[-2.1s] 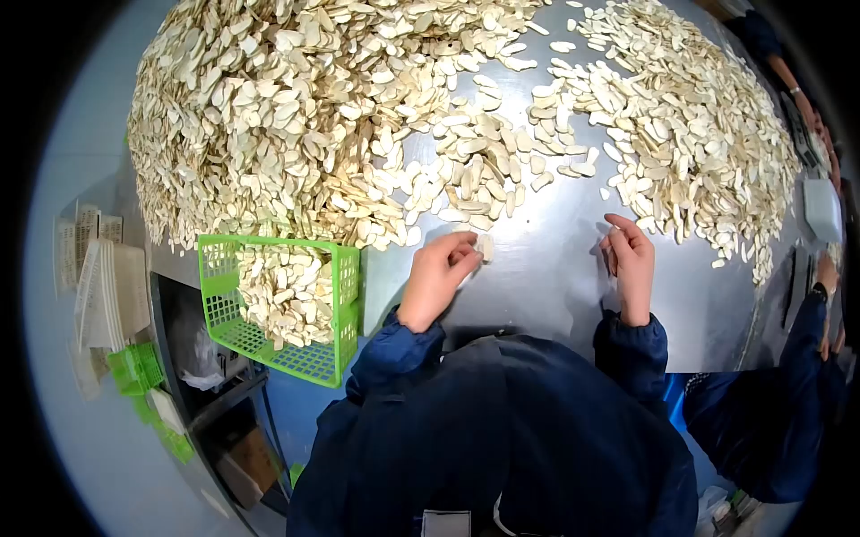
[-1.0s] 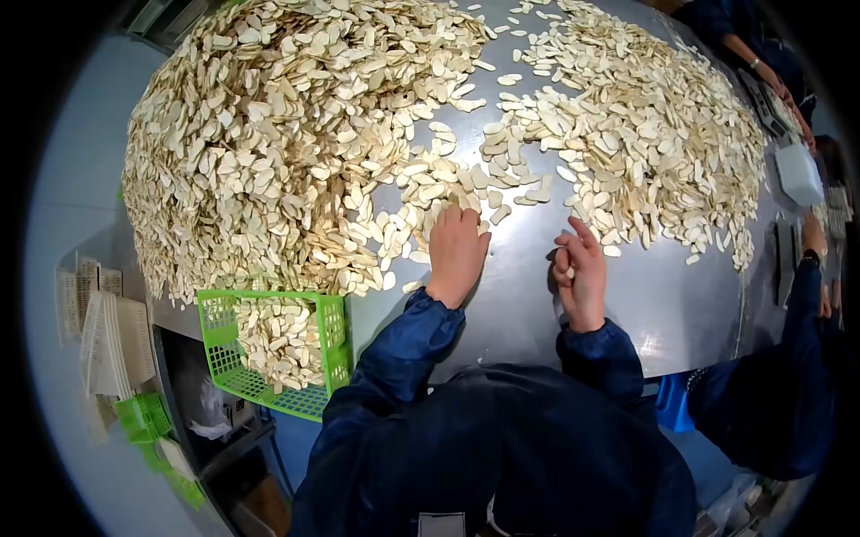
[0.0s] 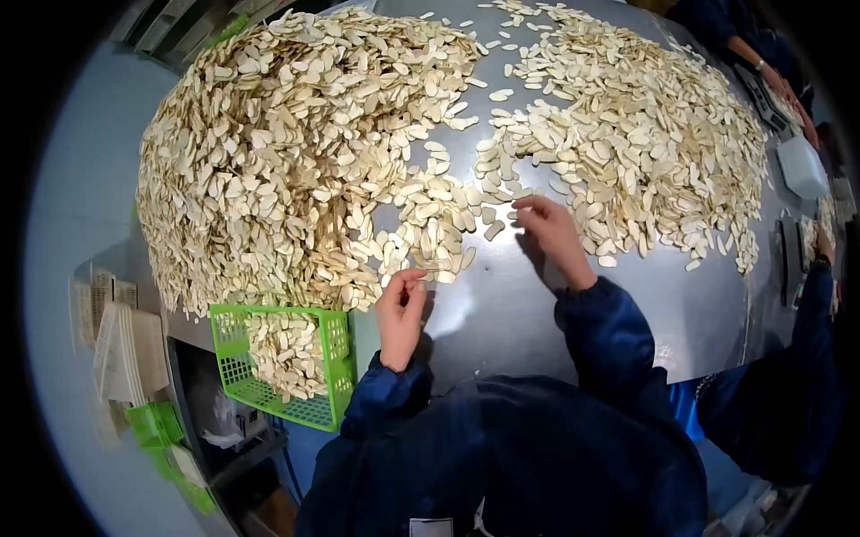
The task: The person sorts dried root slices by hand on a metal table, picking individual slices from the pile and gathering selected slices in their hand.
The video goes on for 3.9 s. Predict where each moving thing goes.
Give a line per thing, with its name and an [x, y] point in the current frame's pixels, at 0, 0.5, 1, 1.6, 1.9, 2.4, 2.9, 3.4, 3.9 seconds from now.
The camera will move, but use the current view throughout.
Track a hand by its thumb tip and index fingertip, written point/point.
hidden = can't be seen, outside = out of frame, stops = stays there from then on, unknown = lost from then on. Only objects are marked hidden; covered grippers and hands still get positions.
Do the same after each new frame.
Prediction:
small bunch of dried root slices: hidden hidden hidden [493, 306] [479, 306] [549, 251] [535, 255] [536, 253] [540, 250]
left hand: [423, 286]/[424, 277] [394, 320]/[385, 306] [414, 300]/[416, 286] [431, 270]/[422, 265] [431, 262]/[427, 244] [474, 216]/[474, 207] [469, 174]/[465, 168] [517, 171]/[516, 160] [510, 181]/[506, 175]
right hand: [521, 214]/[513, 209] [520, 194]/[524, 196] [504, 209]/[505, 182] [472, 282]/[462, 279] [458, 285]/[442, 284] [556, 223]/[561, 206] [539, 228]/[533, 216] [532, 223]/[517, 220] [536, 222]/[523, 219]

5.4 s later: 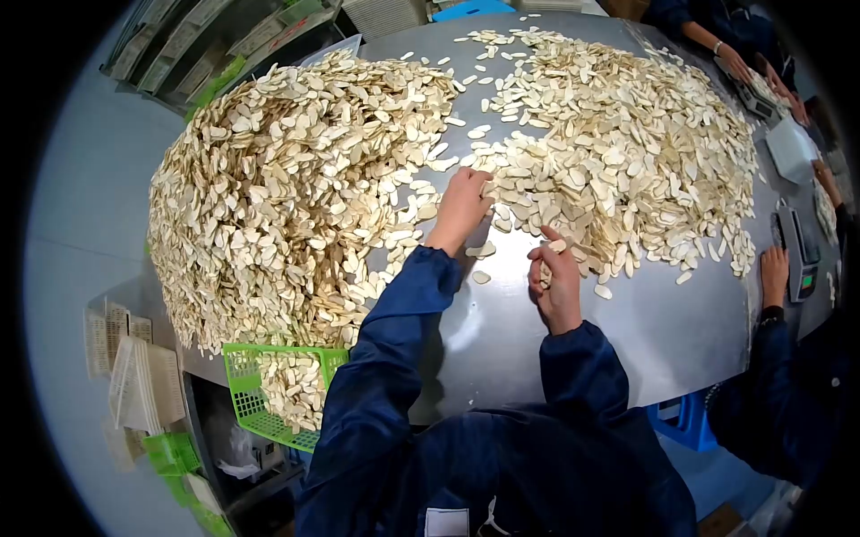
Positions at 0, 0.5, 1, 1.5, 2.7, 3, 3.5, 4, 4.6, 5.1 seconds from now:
small bunch of dried root slices: [546, 275] [504, 298] [515, 277] [501, 301] [499, 315] [509, 285] [513, 274] [511, 261] [506, 273] [502, 273]
left hand: [490, 193]/[488, 178] [471, 180]/[481, 175] [383, 220]/[380, 216] [388, 251]/[393, 244] [463, 232]/[473, 222] [476, 202]/[470, 202] [487, 264]/[479, 254] [371, 339]/[361, 329] [403, 262]/[398, 257] [395, 261]/[392, 252]
right hand: [545, 250]/[542, 231] [492, 279]/[482, 265] [505, 250]/[494, 240] [484, 278]/[477, 264] [483, 300]/[471, 290] [496, 269]/[488, 258] [516, 244]/[492, 249] [508, 231]/[502, 218] [512, 238]/[494, 257] [504, 240]/[487, 260]

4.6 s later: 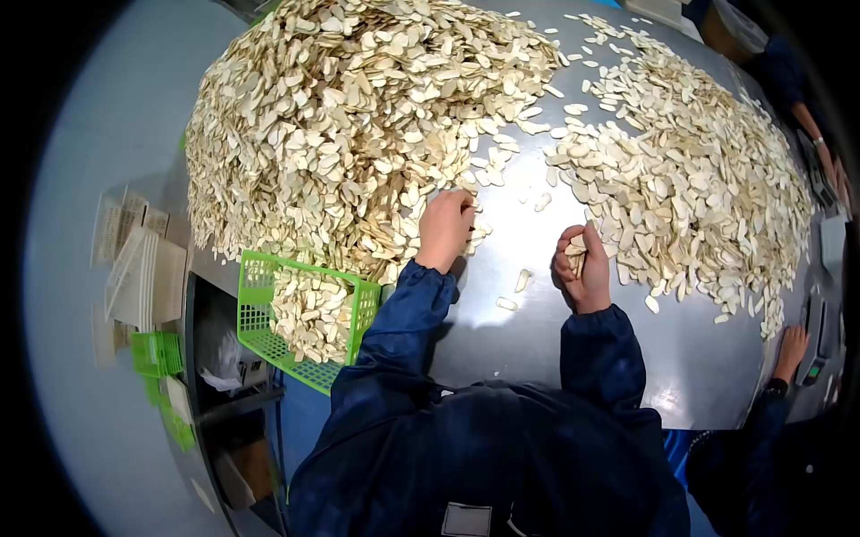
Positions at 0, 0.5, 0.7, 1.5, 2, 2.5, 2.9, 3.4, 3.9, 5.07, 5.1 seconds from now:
small bunch of dried root slices: [576, 255] [572, 254] [563, 260] [577, 261] [505, 307] [568, 257] [552, 264] [524, 277] [568, 272] [527, 308] [525, 310]
left hand: [472, 211]/[467, 204] [464, 208]/[464, 197] [483, 216]/[480, 202] [506, 304]/[507, 291] [484, 273]/[479, 258] [460, 241]/[454, 233] [477, 259]/[474, 250] [494, 254]/[496, 241] [448, 262]/[445, 251] [420, 292]/[422, 269] [417, 291]/[419, 268]
right hand: [591, 223]/[570, 235] [583, 222]/[562, 236] [570, 226]/[552, 239] [574, 229]/[567, 227] [489, 290]/[477, 291] [564, 231]/[563, 214] [546, 237]/[542, 225] [529, 242]/[503, 249] [563, 247]/[555, 236] [511, 285]/[502, 295] [510, 287]/[501, 296]

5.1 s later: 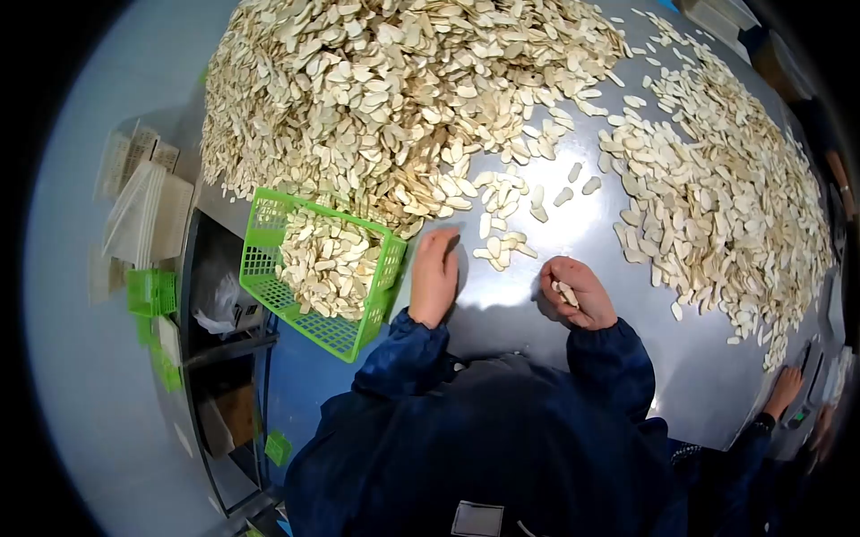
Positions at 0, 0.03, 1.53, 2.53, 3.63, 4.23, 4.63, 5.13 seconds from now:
small bunch of dried root slices: [566, 293] [564, 294] [614, 272] [618, 289] [588, 311] [597, 294] [612, 250] [637, 246]
left hand: [453, 256]/[460, 232] [450, 254]/[457, 230] [543, 275]/[539, 260] [476, 226]/[478, 208] [534, 225]/[512, 188] [583, 137]/[558, 99] [538, 168]/[540, 145] [534, 233]/[536, 209]
right hand: [553, 265]/[543, 274] [552, 267]/[540, 275] [616, 242]/[606, 233] [622, 262]/[614, 242] [585, 278]/[577, 286] [597, 263]/[592, 265] [613, 223]/[605, 218] [643, 223]/[633, 216]

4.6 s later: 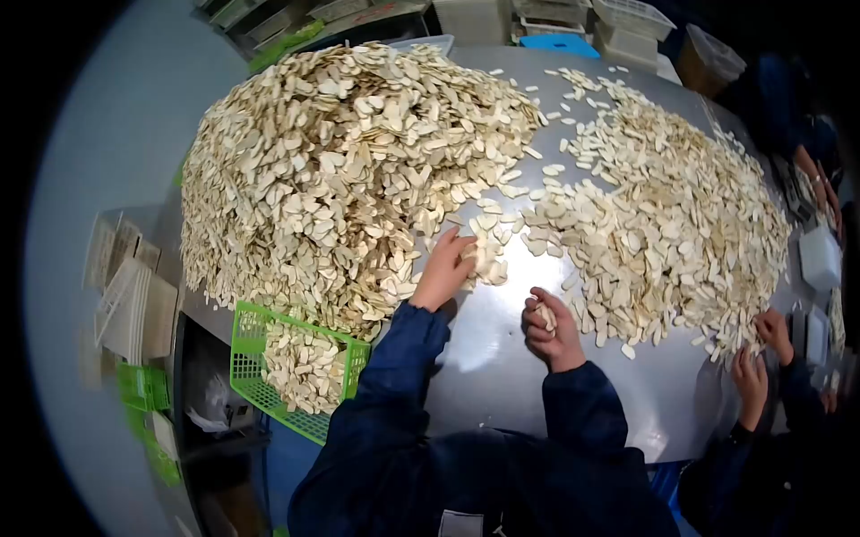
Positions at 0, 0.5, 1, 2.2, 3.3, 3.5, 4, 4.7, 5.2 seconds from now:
small bunch of dried root slices: [546, 317] [569, 307] [569, 308] [555, 312] [554, 315] [554, 315] [558, 313] stops
left hand: [469, 261]/[468, 240] [474, 319]/[471, 298] [414, 313]/[426, 306] [473, 374]/[469, 365] [414, 344]/[417, 343] [403, 319]/[410, 319] [440, 329]/[433, 324] [446, 333]/[452, 331] [491, 379]/[500, 364]
right hand: [543, 293]/[534, 291] [570, 285]/[560, 281] [569, 285]/[559, 282] [555, 291]/[545, 286] stops

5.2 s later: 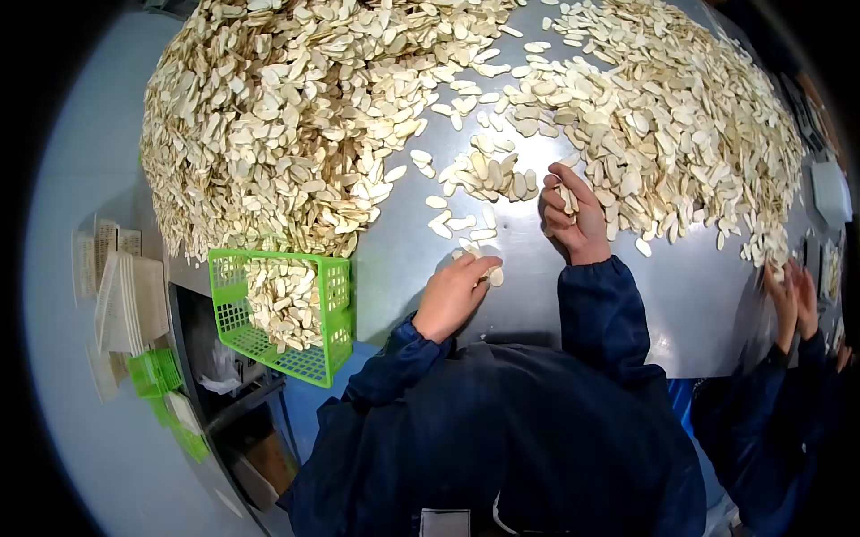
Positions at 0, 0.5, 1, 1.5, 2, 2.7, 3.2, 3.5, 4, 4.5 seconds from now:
small bunch of dried root slices: [567, 199] [568, 199] [566, 199] [567, 200] [567, 200] [567, 200] [596, 194] stops
broad oval root slice: [496, 275] [501, 277] [493, 268] [466, 275] hidden hidden hidden hidden hidden hidden
left hand: [487, 283]/[496, 265] [493, 281]/[495, 273] [486, 271]/[492, 259] [465, 265]/[472, 261] [450, 266]/[452, 259] [457, 295]/[459, 269] [503, 269]/[504, 252] [506, 185]/[490, 161] [529, 249]/[535, 230] [518, 213]/[513, 205]
right hand: [566, 171]/[552, 168] [566, 171]/[551, 168] [563, 172]/[550, 167] [564, 170]/[550, 167] [564, 172]/[550, 167] [564, 171]/[550, 166] [598, 167]/[585, 159] stops

